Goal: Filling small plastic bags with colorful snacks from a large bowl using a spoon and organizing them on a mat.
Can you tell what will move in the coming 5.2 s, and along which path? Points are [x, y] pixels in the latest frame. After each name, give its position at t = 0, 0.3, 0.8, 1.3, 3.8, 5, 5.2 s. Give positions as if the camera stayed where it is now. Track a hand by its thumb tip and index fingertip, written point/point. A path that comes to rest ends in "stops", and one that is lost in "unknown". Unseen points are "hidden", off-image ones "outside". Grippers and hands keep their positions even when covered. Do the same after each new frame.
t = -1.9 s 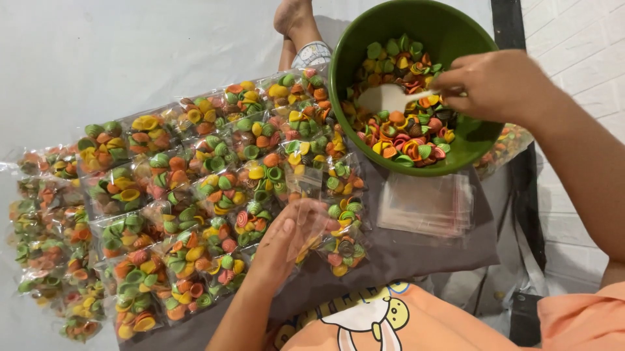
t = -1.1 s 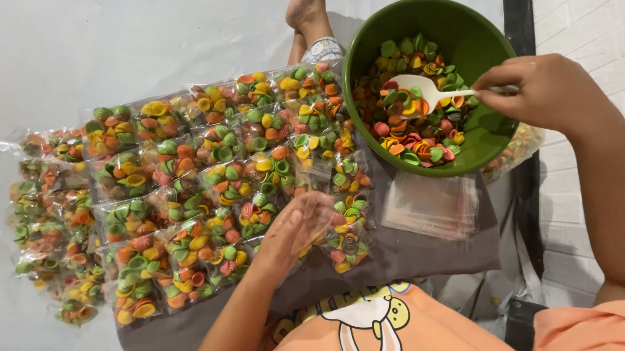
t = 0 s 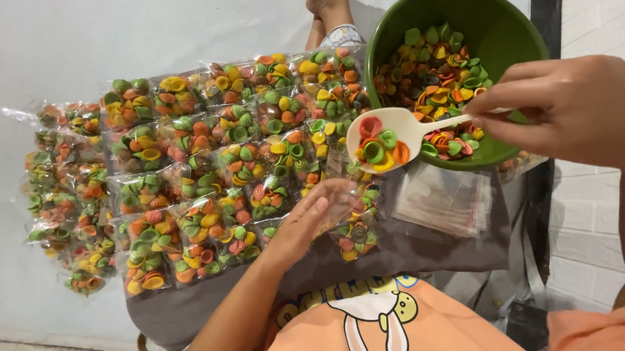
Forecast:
white plastic spoon: [426, 128] [414, 132] [391, 127] [430, 47] [433, 98] [444, 88] [456, 87]
small clear plastic bag: [335, 193] [339, 194] [343, 205] [304, 183] [322, 174] stops
left hand: [326, 199]/[353, 185] [327, 198]/[352, 185] [325, 204]/[358, 189] [318, 215]/[325, 166] [331, 194]/[333, 161] [334, 196]/[325, 161] [335, 199]/[329, 169]
right hand: [490, 116]/[481, 114] [484, 111]/[485, 115] [456, 97]/[472, 109] [506, 65]/[492, 42] [491, 121]/[490, 79] [497, 102]/[492, 88] [518, 103]/[508, 91]

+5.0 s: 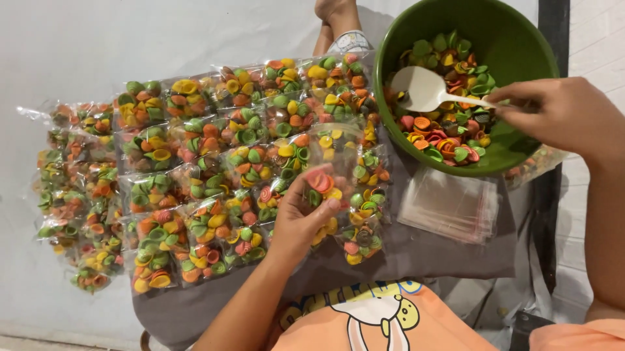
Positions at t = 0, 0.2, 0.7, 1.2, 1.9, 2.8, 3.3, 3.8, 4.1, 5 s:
white plastic spoon: [449, 98] [462, 96] [459, 108] [447, 106] [449, 98] [466, 98] [424, 110] [480, 64] [461, 82] [460, 100]
small clear plastic bag: [326, 175] [329, 179] [341, 184] [337, 184] [323, 179] [328, 174] [342, 181] [321, 176] [318, 175] [319, 182]
left hand: [338, 204]/[330, 168] [339, 206]/[333, 176] [344, 207]/[341, 178] [342, 206]/[339, 179] [328, 205]/[323, 175] [329, 198]/[320, 169] [339, 203]/[333, 173] [332, 205]/[321, 162] [326, 192]/[323, 169] [329, 197]/[322, 186]
right hand: [503, 112]/[498, 98] [525, 113]/[514, 101] [538, 124]/[522, 109] [537, 122]/[524, 112] [507, 109]/[503, 99] [530, 110]/[521, 99] [510, 129]/[493, 109] [545, 99]/[538, 74] [515, 100]/[508, 91] [519, 113]/[512, 103]

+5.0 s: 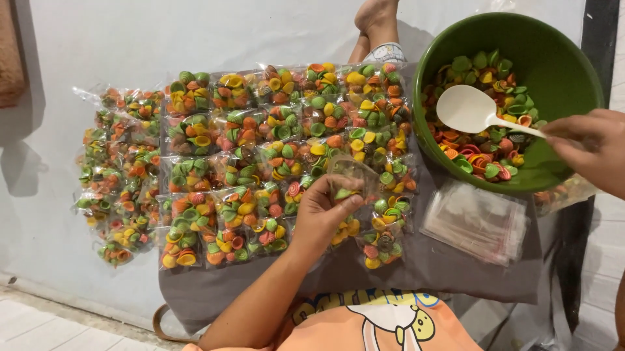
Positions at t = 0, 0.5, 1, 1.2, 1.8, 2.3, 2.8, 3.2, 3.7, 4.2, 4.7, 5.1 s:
white plastic spoon: [496, 121] [511, 122] [501, 110] [479, 115] [495, 127] [474, 137] [479, 132] [519, 108] [487, 125] [477, 126] stops
small clear plastic bag: [349, 185] [355, 179] [359, 179] [359, 184] [358, 185] [367, 189] [362, 186] [345, 178] [349, 183] [352, 184] [360, 192] [355, 188]
left hand: [356, 201]/[351, 189] [358, 202]/[361, 175] [363, 207]/[364, 173] [365, 208]/[364, 175] [363, 209]/[363, 176] [368, 212]/[368, 180] [361, 207]/[365, 177] [348, 191]/[348, 171] [345, 193]/[345, 185] [351, 189]/[351, 184] [360, 198]/[359, 186] [346, 187]/[346, 182]
right hand: [557, 140]/[552, 128] [572, 140]/[565, 130] [555, 125]/[559, 119] [534, 133]/[536, 124] [559, 141]/[555, 135] [550, 152]/[538, 136] [571, 145]/[576, 150] [583, 137]/[580, 121] [537, 141]/[544, 130] [357, 217]/[360, 184] [367, 196]/[368, 186] [369, 191]/[370, 177]

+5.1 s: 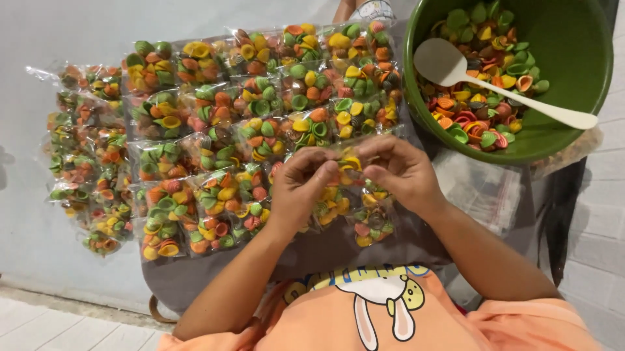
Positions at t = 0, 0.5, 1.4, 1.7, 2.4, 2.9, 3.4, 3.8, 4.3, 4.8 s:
small clear plastic bag: [347, 168] [345, 171] [351, 192] [353, 189] [356, 167] [361, 194] [282, 201] [255, 181] [269, 195] [269, 195]
left hand: [337, 167]/[337, 162] [330, 163]/[331, 160] [335, 179]/[341, 170] [318, 174]/[340, 164] [346, 186]/[334, 170] [344, 254]/[344, 210] [286, 226]/[245, 184] [225, 209]/[208, 183] [222, 234]/[201, 201] [216, 235]/[204, 210]
right hand: [362, 170]/[363, 154] [365, 169]/[365, 153] [374, 183]/[369, 158] [377, 184]/[374, 187] [408, 191]/[391, 186] [358, 220]/[379, 194] [308, 213]/[304, 180] [274, 186]/[275, 151] [383, 255]/[390, 220] [488, 290]/[502, 270]

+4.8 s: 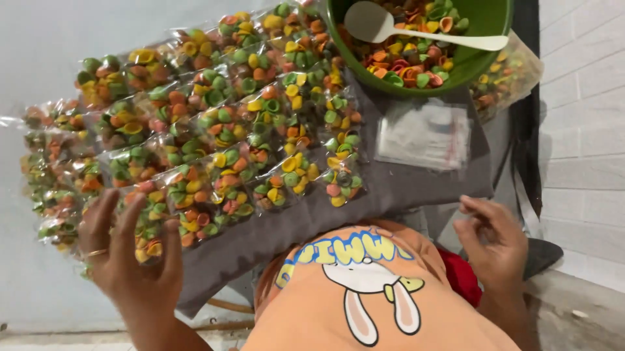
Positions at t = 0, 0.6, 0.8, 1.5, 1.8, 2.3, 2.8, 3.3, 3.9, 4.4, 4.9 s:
small clear plastic bag: hidden [424, 133] [405, 127] [289, 140] [305, 150] [296, 128] [300, 157] [312, 180] [315, 191] [299, 153] [296, 170]
left hand: [174, 221]/[152, 195] [331, 164]/[339, 141] [311, 153]/[331, 134] [296, 131]/[301, 126] [307, 140]/[305, 125] [297, 133]/[284, 141] [293, 148]/[279, 163] [325, 205]/[307, 161] [314, 206]/[312, 182] [292, 170]/[288, 164] [294, 175]/[289, 170]
right hand: [458, 223]/[466, 200] [408, 135]/[415, 137] [376, 153]/[371, 145] [311, 162]/[307, 136] [311, 125]/[309, 93] [313, 124]/[325, 85] [313, 177]/[316, 111] [331, 177]/[320, 174] [332, 184]/[309, 170] [346, 159]/[352, 123] [300, 177]/[293, 164]

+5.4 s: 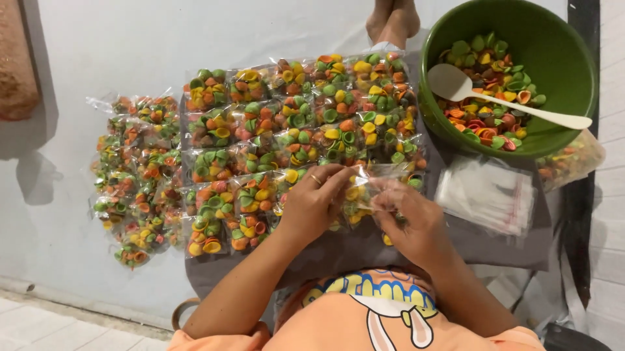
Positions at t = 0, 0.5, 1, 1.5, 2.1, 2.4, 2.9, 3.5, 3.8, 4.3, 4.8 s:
white plastic spoon: [496, 100] [496, 100] [496, 100] [506, 99] [571, 60] [526, 78] [516, 80] [480, 120] [440, 135] [428, 129] [564, 92]
small clear plastic bag: [371, 187] [368, 196] [371, 198] [353, 190] [343, 183] [344, 183] [344, 180] [356, 183] [357, 187] [357, 192] [333, 167]
left hand: [343, 182]/[356, 167] [371, 218]/[364, 166] [367, 220]/[371, 176] [331, 178]/[363, 173] [325, 170]/[359, 167] [325, 170]/[360, 168] [324, 168]/[361, 165] [337, 174]/[369, 168] [343, 178]/[369, 164] [335, 171]/[366, 162] [335, 165]/[353, 156]
right hand: [368, 204]/[370, 195] [376, 207]/[366, 187] [377, 215]/[371, 186] [520, 119]/[529, 94] [604, 63]/[600, 59] [550, 76]/[554, 69] [557, 83]/[559, 78] [537, 117]/[534, 111] [498, 130]/[498, 119] [497, 135]/[478, 110] [598, 110]/[591, 93]

